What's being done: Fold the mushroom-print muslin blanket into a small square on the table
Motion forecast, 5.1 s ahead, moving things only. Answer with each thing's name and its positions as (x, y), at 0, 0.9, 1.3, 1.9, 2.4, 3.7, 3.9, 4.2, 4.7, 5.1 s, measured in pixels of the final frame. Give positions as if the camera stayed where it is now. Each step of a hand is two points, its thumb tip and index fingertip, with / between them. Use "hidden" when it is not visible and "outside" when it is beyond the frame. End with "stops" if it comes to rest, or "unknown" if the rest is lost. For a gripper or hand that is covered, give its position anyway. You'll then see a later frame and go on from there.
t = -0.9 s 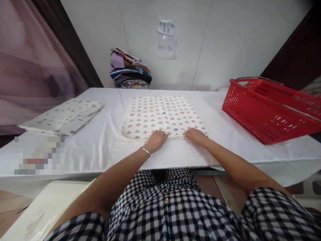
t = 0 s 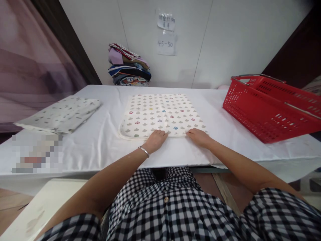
left hand: (162, 137)/(167, 134) (160, 136)/(163, 137) (162, 136)/(164, 138) (164, 137)/(165, 139) (163, 139)/(166, 139) (170, 136)/(172, 137) stops
right hand: (188, 134)/(187, 135) (189, 135)/(186, 134) (190, 134)/(186, 134) (189, 136)/(187, 137) (190, 136)/(187, 136) (190, 137)/(187, 137) (195, 137)/(190, 134) (212, 135)/(209, 133) (209, 135)/(205, 133) (209, 135)/(207, 135)

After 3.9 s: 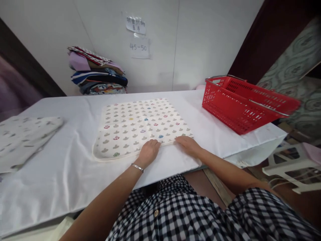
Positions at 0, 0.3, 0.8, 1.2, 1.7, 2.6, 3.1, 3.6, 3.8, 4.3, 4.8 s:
mushroom-print muslin blanket: (141, 126) (139, 126) (137, 127) (137, 127) (140, 126) (142, 127) (145, 127) (147, 128) stops
left hand: (157, 146)/(159, 146) (157, 147)/(160, 145) (157, 147)/(160, 145) (157, 147)/(160, 145) (156, 149)/(160, 148) (157, 150)/(159, 150) (152, 152)/(152, 154) (116, 164)/(119, 161) (97, 165)/(99, 162) (97, 154)/(98, 158) (96, 159)/(95, 162)
right hand: (181, 143)/(176, 141) (198, 137)/(194, 135) (194, 137)/(191, 136) (195, 138)/(193, 137) (194, 137)/(192, 136) (173, 137)/(170, 131) (164, 143)/(161, 137) stops

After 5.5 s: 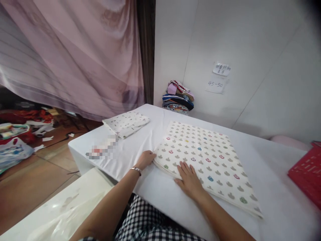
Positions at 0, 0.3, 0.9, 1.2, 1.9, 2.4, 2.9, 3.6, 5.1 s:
mushroom-print muslin blanket: (201, 157) (200, 156) (202, 156) (201, 155) (217, 158) (220, 157) (222, 160) (225, 157) (215, 158)
left hand: (155, 155)/(154, 158) (157, 152)/(155, 156) (159, 146)/(156, 152) (160, 138)/(159, 144) (170, 140)/(168, 142) (212, 174)/(213, 167) (206, 184)/(215, 180) (210, 180)/(217, 173) (186, 165)/(193, 160)
right hand: (175, 178)/(177, 166) (175, 178)/(176, 165) (161, 156)/(159, 153) (161, 155)/(159, 155) (241, 174)/(242, 173) (239, 166)/(237, 165) (249, 190)/(247, 188) (254, 164)/(251, 162) (232, 196)/(239, 186)

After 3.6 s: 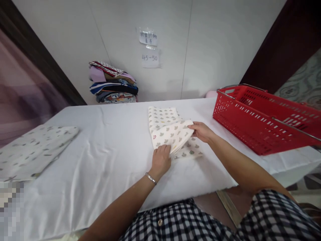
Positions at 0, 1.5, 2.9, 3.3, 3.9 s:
mushroom-print muslin blanket: (171, 132) (166, 136) (147, 140) (145, 143) (145, 144)
left hand: (166, 157)/(170, 148) (142, 158)/(148, 149) (114, 146)/(102, 143) (113, 141)/(104, 135) (130, 162)/(132, 156)
right hand: (189, 127)/(187, 126) (185, 157)/(189, 146) (183, 121)/(181, 118) (191, 151)/(188, 146) (184, 149)/(179, 148)

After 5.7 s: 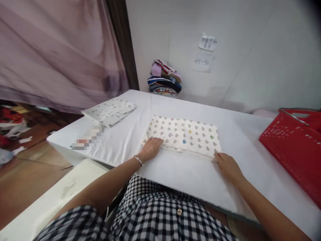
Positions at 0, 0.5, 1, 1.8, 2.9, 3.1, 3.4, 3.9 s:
left hand: (158, 146)/(164, 142) (147, 145)/(154, 143) (143, 147)/(150, 141) (153, 138)/(155, 138) (159, 116)/(154, 115) (161, 115)/(155, 113) (158, 115)/(153, 114) (170, 126)/(170, 119)
right hand: (221, 161)/(214, 155) (220, 168)/(209, 162) (179, 154)/(175, 151) (199, 153)/(194, 150) (208, 129)/(211, 128) (206, 130)/(209, 130) (209, 128)/(211, 132) (186, 131)/(187, 125)

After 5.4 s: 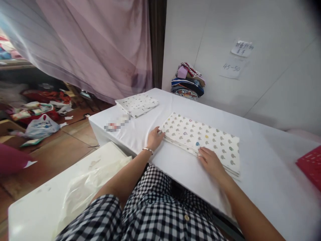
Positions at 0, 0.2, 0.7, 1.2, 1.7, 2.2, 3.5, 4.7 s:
left hand: (164, 133)/(160, 127) (165, 131)/(161, 126) (162, 129)/(160, 127) (158, 131)/(159, 129) (168, 131)/(170, 130) (174, 133)/(175, 135) (190, 148)/(190, 149) (185, 145)/(185, 144)
right hand: (200, 155)/(197, 151) (193, 150)/(191, 148) (192, 153)/(190, 146) (192, 153)/(189, 147) (192, 153)/(188, 147) (193, 153)/(189, 147) (208, 157)/(205, 155) (195, 151)/(193, 150)

